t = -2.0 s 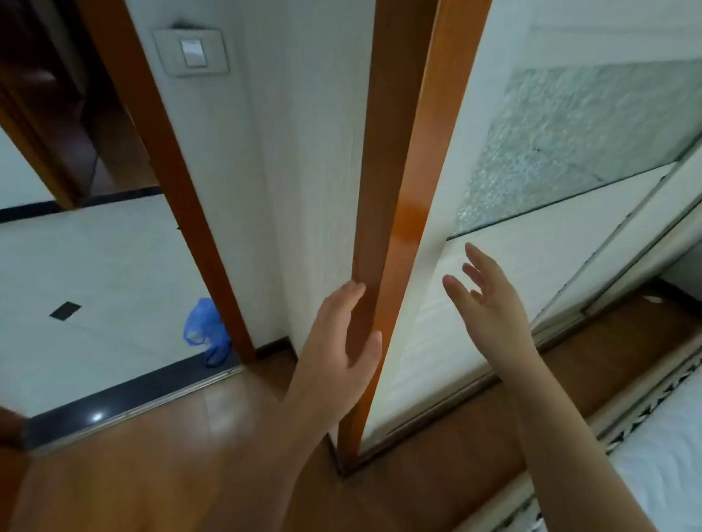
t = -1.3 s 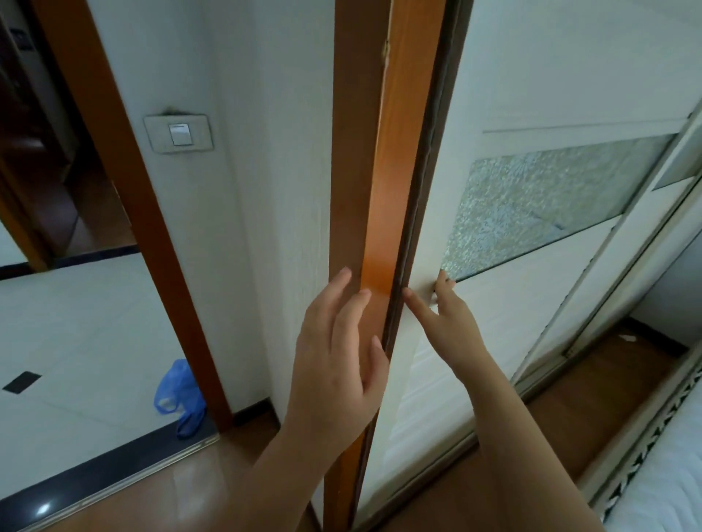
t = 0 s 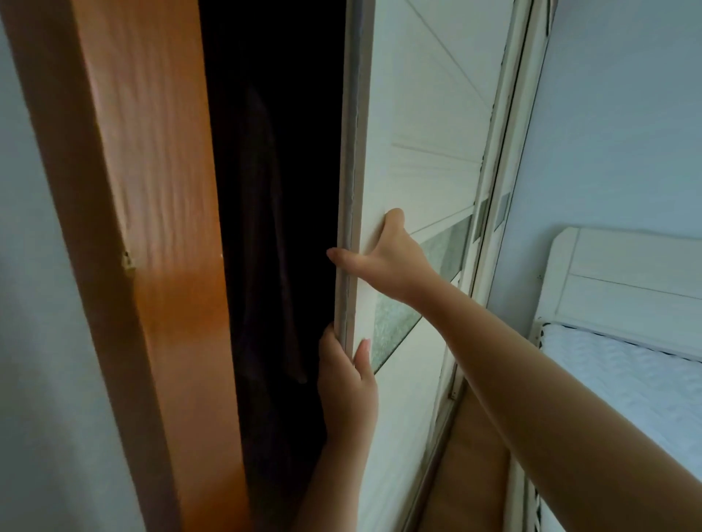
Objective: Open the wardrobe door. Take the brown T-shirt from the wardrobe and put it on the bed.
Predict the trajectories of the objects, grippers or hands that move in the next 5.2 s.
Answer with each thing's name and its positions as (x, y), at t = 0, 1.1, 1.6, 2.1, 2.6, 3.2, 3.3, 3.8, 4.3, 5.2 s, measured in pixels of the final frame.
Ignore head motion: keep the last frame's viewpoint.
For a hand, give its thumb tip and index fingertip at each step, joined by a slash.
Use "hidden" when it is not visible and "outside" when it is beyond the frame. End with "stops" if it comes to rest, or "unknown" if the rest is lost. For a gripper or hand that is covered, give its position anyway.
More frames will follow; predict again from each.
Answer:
white sliding wardrobe door: (415, 285) (485, 225) (488, 220) (488, 224) (483, 233) stops
brown T-shirt on blue hanger: hidden hidden hidden hidden (291, 234) (291, 234) (291, 234) (307, 227) (301, 241) (354, 344)
left hand: (366, 338)/(331, 320) (447, 266)/(431, 257) (460, 255)/(443, 248) (459, 257)/(443, 245) (413, 234)/(409, 226) (294, 192)/(254, 161) (300, 193)/(266, 164) (310, 204)/(307, 190) (275, 215)/(280, 195) (326, 240)/(309, 220)
right hand: (327, 248)/(371, 232) (436, 209)/(455, 206) (448, 205)/(463, 203) (449, 205)/(463, 204) (417, 226)/(419, 217) (291, 119)/(298, 115) (269, 104)/(275, 102) (304, 115)/(303, 118) (310, 110)/(298, 123) (436, 263)/(426, 269)

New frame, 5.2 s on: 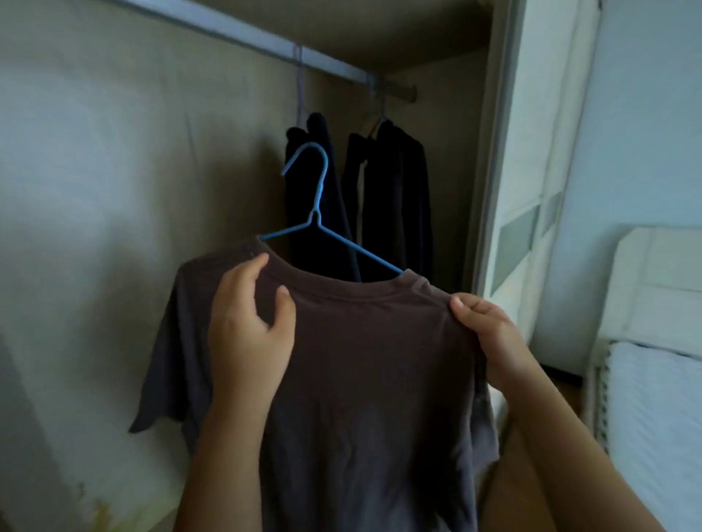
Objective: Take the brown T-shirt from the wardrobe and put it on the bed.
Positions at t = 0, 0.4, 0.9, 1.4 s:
brown T-shirt on blue hanger: (346, 400) (498, 510) outside outside
left hand: (283, 283)/(268, 255) (394, 342)/(383, 306) (454, 406)/(454, 404) outside
right hand: (445, 301)/(430, 310) (677, 421)/(666, 453) outside unknown

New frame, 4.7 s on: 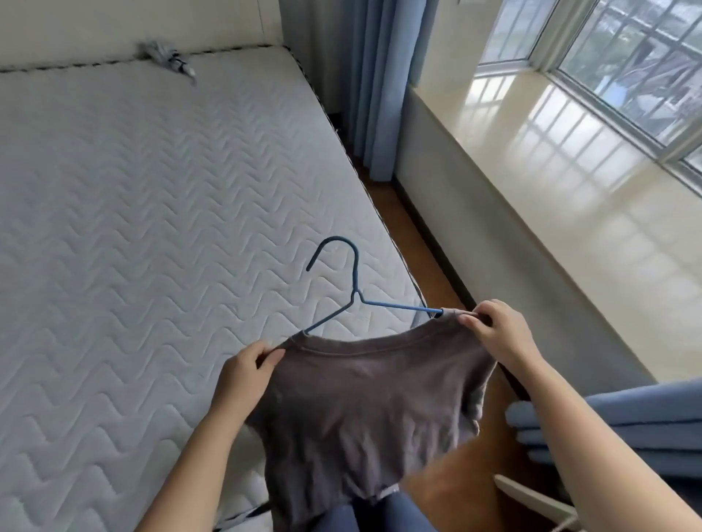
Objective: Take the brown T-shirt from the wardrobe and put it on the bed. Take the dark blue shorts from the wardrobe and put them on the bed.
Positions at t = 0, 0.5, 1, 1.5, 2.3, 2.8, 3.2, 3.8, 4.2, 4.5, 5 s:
brown T-shirt on blue hanger: (362, 417) (355, 377) (339, 320) (337, 323) (348, 354) (348, 354) (348, 354) (348, 354) (348, 354) hidden hidden
left hand: (281, 350)/(278, 361) (262, 299)/(261, 310) (269, 252)/(267, 260) (275, 265)/(274, 273) (288, 301)/(287, 301) (289, 434)/(294, 430) outside outside outside outside outside
right hand: (459, 314)/(470, 323) (411, 272)/(412, 274) (380, 236)/(382, 240) (370, 249)/(375, 249) (407, 288)/(405, 285) (461, 372)/(458, 370) (457, 394)/(456, 397) outside outside outside outside

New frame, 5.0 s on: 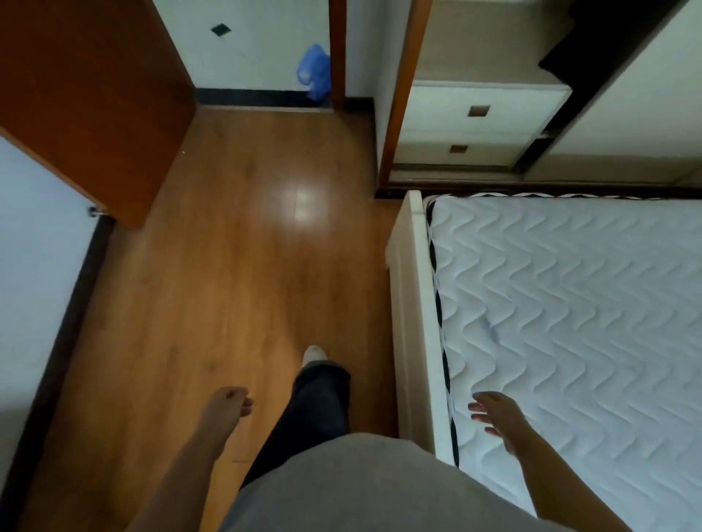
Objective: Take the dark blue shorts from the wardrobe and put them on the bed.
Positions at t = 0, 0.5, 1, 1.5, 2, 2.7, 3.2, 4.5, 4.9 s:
left hand: (244, 387)/(249, 394) (304, 166)/(307, 178) outside outside outside outside outside outside outside
right hand: (476, 397)/(472, 401) (444, 204)/(440, 216) (554, 58)/(549, 63) outside outside outside outside outside outside

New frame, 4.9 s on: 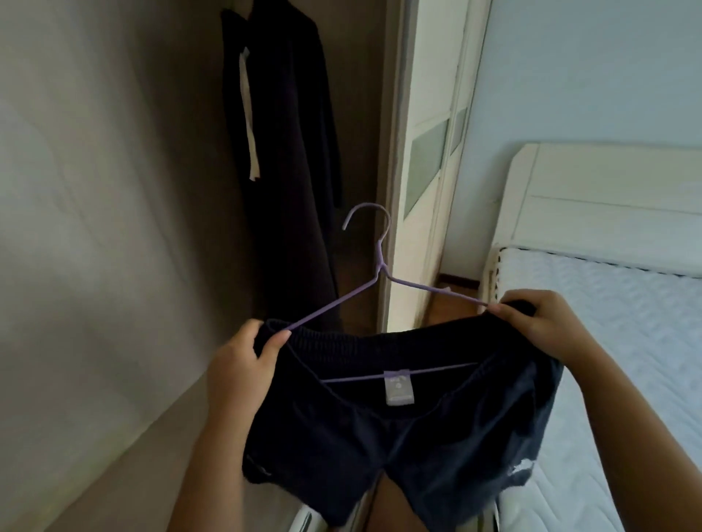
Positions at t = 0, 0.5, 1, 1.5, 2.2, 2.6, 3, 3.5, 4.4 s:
dark blue shorts on purple hanger: (395, 422) outside outside hidden hidden hidden hidden hidden outside
left hand: (284, 325)/(265, 319) outside/(418, 521) outside unknown
right hand: (479, 304)/(488, 322) outside unknown

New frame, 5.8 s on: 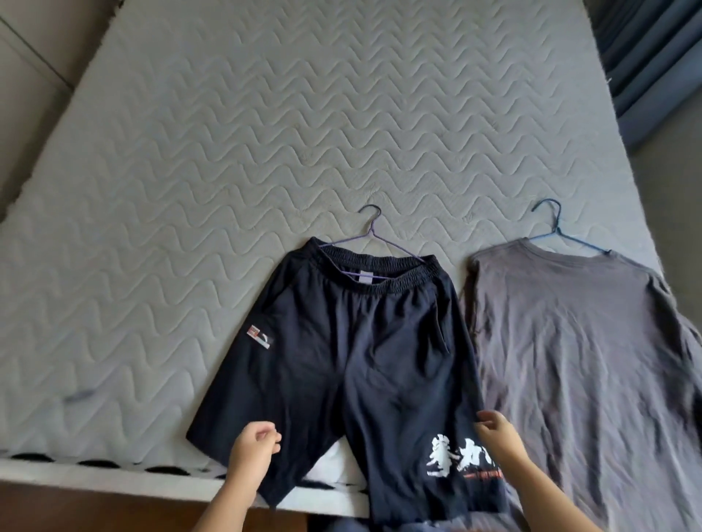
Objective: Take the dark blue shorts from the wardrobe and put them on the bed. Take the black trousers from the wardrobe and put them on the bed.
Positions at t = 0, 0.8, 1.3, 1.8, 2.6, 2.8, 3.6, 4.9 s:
left hand: (272, 434)/(277, 429) outside unknown
right hand: (478, 430)/(477, 421) outside outside outside outside outside outside unknown

